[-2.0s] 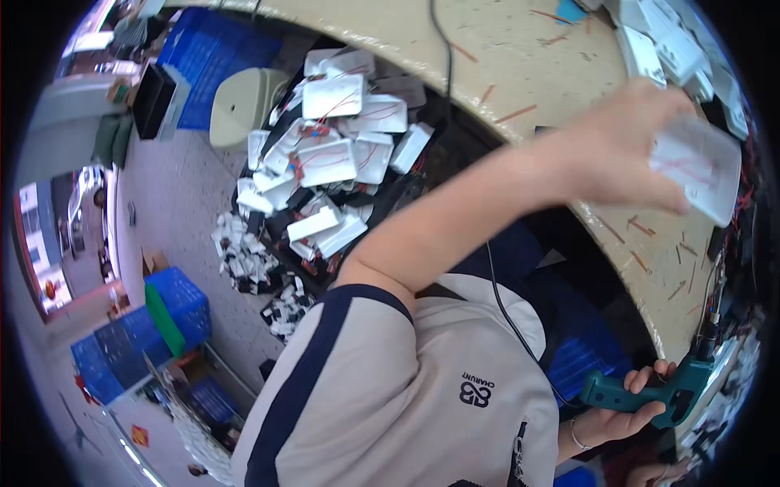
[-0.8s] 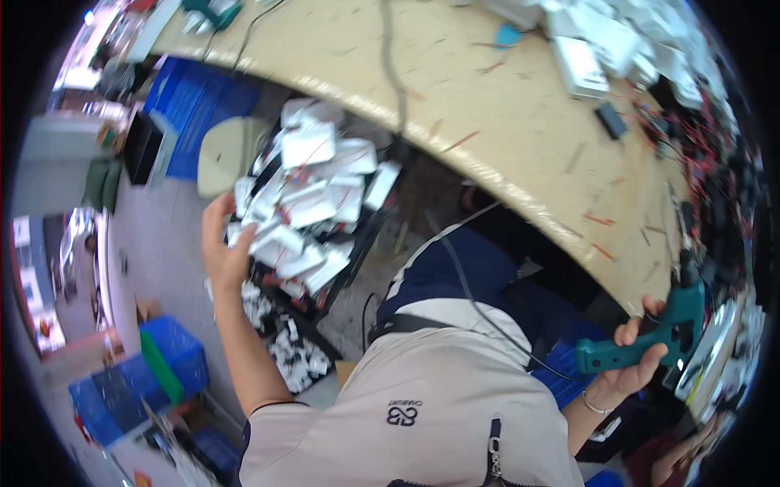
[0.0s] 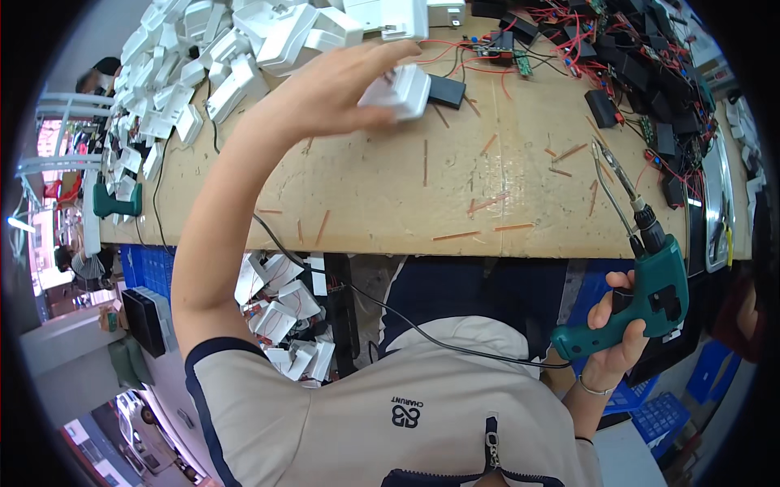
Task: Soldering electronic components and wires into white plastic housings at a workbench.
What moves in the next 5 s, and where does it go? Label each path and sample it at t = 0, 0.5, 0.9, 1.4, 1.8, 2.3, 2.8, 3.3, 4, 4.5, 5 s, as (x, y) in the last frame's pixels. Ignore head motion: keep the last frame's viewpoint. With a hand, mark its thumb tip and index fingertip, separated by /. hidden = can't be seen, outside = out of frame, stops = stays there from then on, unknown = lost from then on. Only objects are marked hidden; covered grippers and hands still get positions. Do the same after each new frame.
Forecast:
teal soldering gun: (656, 290) (659, 295) (660, 295) (665, 295) (663, 281) (599, 227) (589, 216) (613, 238) (657, 278) (628, 318) (622, 321)
white plastic housing: (397, 93) (520, 183) (516, 171) (516, 171) (516, 171) (516, 171) (516, 171) (516, 171) (516, 171) (531, 160) (533, 171)
black battery with wired circuit board: (501, 45) (501, 45) (507, 45) (514, 44) (392, 26) (394, 156) (397, 159) (378, 157) (394, 201) stops
left hand: (389, 110)/(417, 47) (537, 181)/(540, 162) (569, 118)/(566, 93) (578, 15)/(566, 17) outside (468, 200)/(473, 187) (493, 225)/(504, 212) (485, 209)/(498, 197) (516, 216)/(526, 205) (521, 183)/(519, 175) (521, 183)/(522, 174)
right hand: (642, 326)/(633, 263) (646, 331)/(638, 273) (647, 331)/(640, 274) (652, 329)/(645, 274) (652, 324)/(636, 261) (619, 272)/(564, 200) (608, 262)/(549, 198) (621, 274)/(586, 202) (640, 313)/(632, 245) (599, 353)/(610, 299) (595, 355)/(598, 308)

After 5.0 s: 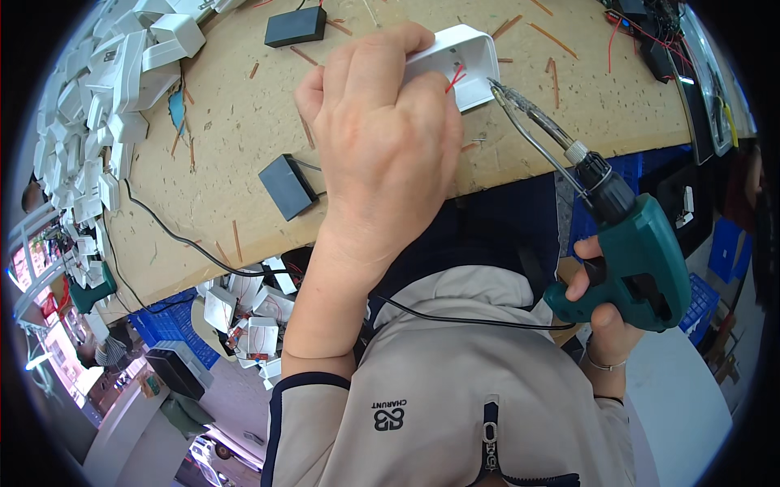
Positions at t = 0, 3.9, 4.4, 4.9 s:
teal soldering gun: (639, 253) (620, 221) (618, 219) (634, 244)
right hand: (608, 315)/(603, 232) (577, 282)/(591, 213) (576, 281)/(587, 213) (596, 311)/(599, 227)

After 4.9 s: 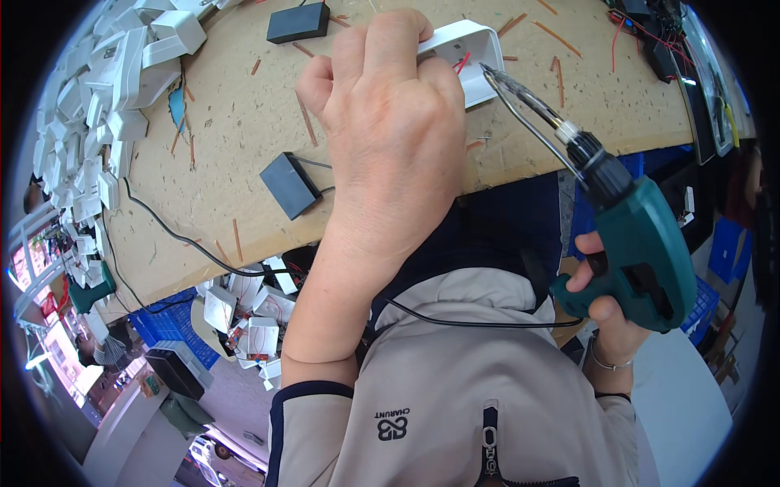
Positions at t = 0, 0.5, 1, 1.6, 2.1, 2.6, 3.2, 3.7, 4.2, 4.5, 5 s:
teal soldering gun: (639, 243) (665, 245) (665, 235) (664, 239) (648, 236) (663, 238) (595, 103) (676, 227) (641, 221) (634, 207) (632, 205)
white plastic housing: (446, 66) (437, 71) (433, 69) (433, 69) (444, 69) (435, 78) (439, 72) (443, 68) (442, 69) (446, 67) (448, 68)
black battery with wired circuit board: (290, 185) (293, 185) (292, 185) (293, 182) (292, 184) (288, 183) (309, 185) (310, 176) stops
left hand: (436, 85)/(428, 75) (444, 119)/(449, 80) (453, 142)/(468, 96) (453, 126)/(465, 109) (440, 81)/(434, 75) (451, 148)/(460, 132) (459, 104)/(460, 86) (440, 74)/(437, 64) stops
right hand: (602, 310)/(603, 226) (632, 311)/(630, 219) (641, 298)/(632, 212) (634, 302)/(629, 213) (612, 302)/(614, 211) (629, 299)/(620, 204) (637, 142)/(540, 71) (649, 290)/(630, 183) (607, 286)/(604, 197) (605, 265)/(601, 185) (597, 264)/(598, 186)

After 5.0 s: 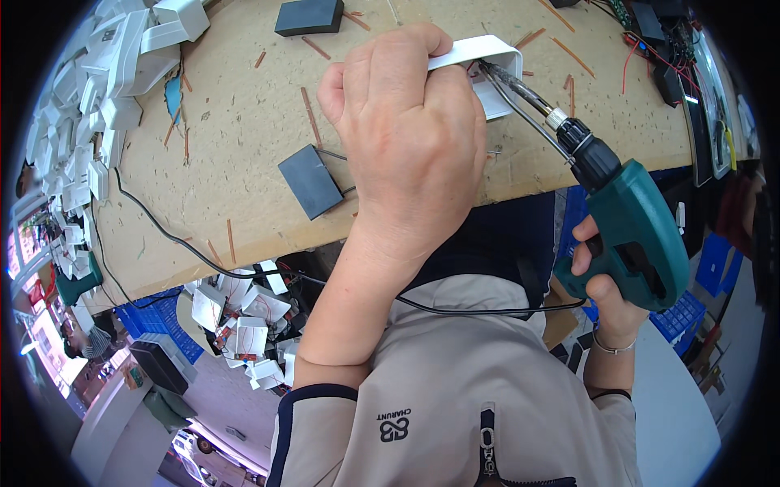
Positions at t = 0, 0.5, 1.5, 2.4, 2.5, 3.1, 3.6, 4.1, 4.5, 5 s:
teal soldering gun: (634, 229) (631, 239) (629, 244) (644, 276) (648, 278) (682, 262) (703, 244) (676, 198) (655, 190) (667, 183)
white plastic housing: (464, 78) (464, 78) (463, 77) (460, 76) (459, 76) (453, 72) (134, 318) (229, 347) (224, 353) hidden
black battery with wired circuit board: (311, 181) (311, 182) (309, 181) (309, 182) (310, 182) (307, 170) (214, 287) hidden hidden hidden
left hand: (450, 81)/(452, 72) (452, 84)/(452, 73) (453, 83)/(452, 74) (453, 82)/(448, 74) (455, 84)/(449, 74) (443, 85)/(394, 22) (130, 334)/(117, 270) (240, 356)/(218, 347) (231, 362)/(209, 352) (118, 110)/(90, 98)
right hand: (598, 285)/(600, 206) (574, 292)/(597, 236) (567, 301)/(598, 220) (587, 336)/(599, 243) (592, 338)/(605, 243) (667, 325)/(652, 228) (684, 298)/(661, 209) (670, 263)/(633, 165) (656, 258)/(612, 169) (661, 254)/(621, 164)

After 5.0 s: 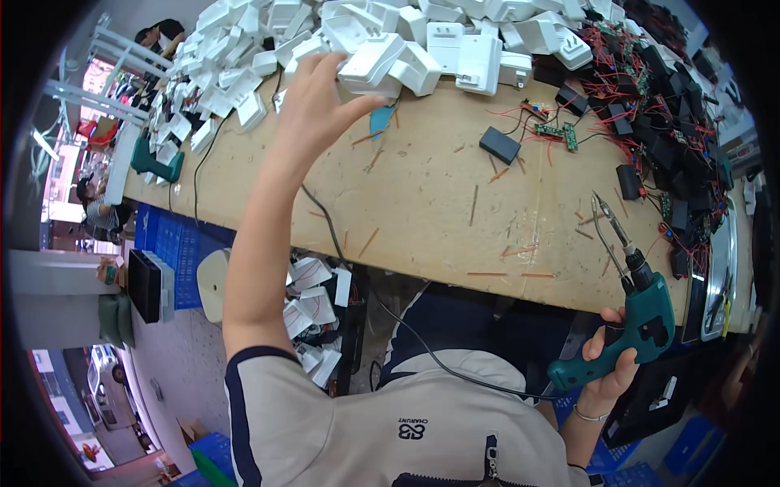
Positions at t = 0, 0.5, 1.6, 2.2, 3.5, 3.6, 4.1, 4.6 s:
teal soldering gun: (646, 314) (654, 328) (659, 338) (657, 339) (663, 313) (652, 310) (610, 296) (620, 293)
white plastic housing: (372, 62) (458, 124) (561, 238) stops
black battery with wired circuit board: (572, 100) (572, 100) (550, 109) (549, 141) hidden hidden (444, 225) (446, 240)
left hand: (356, 93)/(341, 62) (414, 134)/(427, 108) (509, 105)/(500, 102) (506, 190)/(524, 180) (516, 60)/(519, 48) (528, 146)/(530, 137) (549, 253)/(552, 245) (554, 286)/(559, 281)
right hand: (631, 354)/(622, 302) (640, 364)/(634, 314) (644, 371)/(638, 321) (640, 375)/(636, 322) (654, 354)/(637, 298) (647, 352)/(628, 292) (618, 330)/(585, 275) (626, 326)/(595, 274)

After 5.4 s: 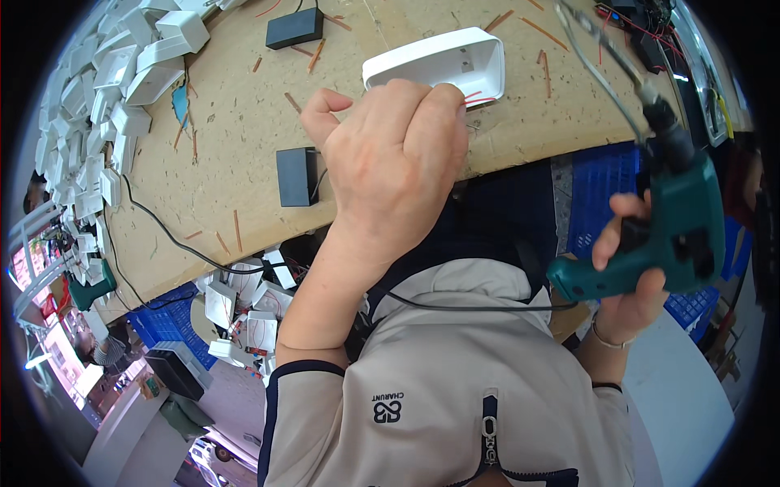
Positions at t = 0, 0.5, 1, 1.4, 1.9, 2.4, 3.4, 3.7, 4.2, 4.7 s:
teal soldering gun: (680, 219) (627, 263) (620, 242) (615, 230) (613, 222) (613, 224) (615, 226) (617, 228) (635, 252) (710, 225)
white plastic housing: (435, 71) (449, 66) (453, 67) (454, 67) (454, 66) (453, 66) (456, 67) (456, 67) (455, 65) (441, 70)
left hand: (442, 113)/(448, 107) (456, 85)/(451, 77) (480, 63)/(488, 50) (482, 70)/(490, 56) (480, 78)/(487, 63) (481, 77)/(487, 64) (475, 82)/(475, 70) (471, 84)/(470, 74) (465, 89)/(461, 77) (454, 107)/(452, 96)
right hand: (663, 281)/(640, 178) (581, 324)/(590, 240) (578, 300)/(581, 225) (572, 284)/(579, 215) (567, 277)/(577, 217) (560, 278)/(576, 226) (566, 284)/(590, 203) (569, 286)/(591, 204) (587, 315)/(603, 226) (613, 232)/(674, 147)

